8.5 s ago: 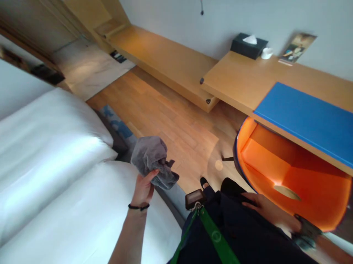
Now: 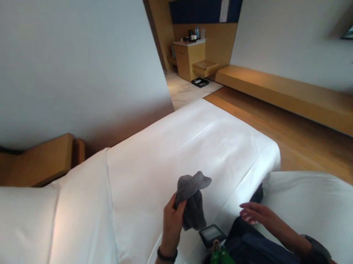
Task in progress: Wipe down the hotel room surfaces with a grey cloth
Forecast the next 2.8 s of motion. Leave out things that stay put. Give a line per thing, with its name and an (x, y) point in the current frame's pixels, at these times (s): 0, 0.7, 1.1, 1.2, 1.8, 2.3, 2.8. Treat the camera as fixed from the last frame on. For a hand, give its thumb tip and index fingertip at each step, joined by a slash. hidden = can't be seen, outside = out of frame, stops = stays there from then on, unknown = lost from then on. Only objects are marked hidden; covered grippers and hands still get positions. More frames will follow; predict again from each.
grey cloth: (192, 198) (262, 127) (275, 107) (279, 102) (292, 73) (256, 67) (225, 62)
left hand: (188, 198)/(187, 191) (263, 122)/(251, 128) (278, 102)/(266, 107) (281, 97)/(269, 102) (291, 68)/(284, 73) (252, 63)/(250, 68) (222, 59)/(222, 63)
right hand: (246, 208)/(239, 208) (303, 124)/(293, 132) (320, 113)/(307, 123) (322, 112)/(311, 122) (323, 73)/(312, 85) (274, 70)/(269, 78) unknown

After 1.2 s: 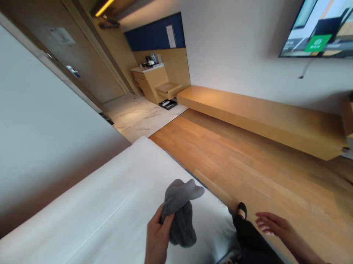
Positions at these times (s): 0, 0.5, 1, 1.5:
grey cloth: (181, 210) (217, 128) (185, 110) (155, 101)
left hand: (174, 210)/(173, 202) (212, 124)/(210, 127) (177, 108)/(180, 111) (149, 100)/(152, 103)
right hand: (261, 217)/(254, 220) (259, 124)/(254, 135) (211, 109)/(211, 116) unknown

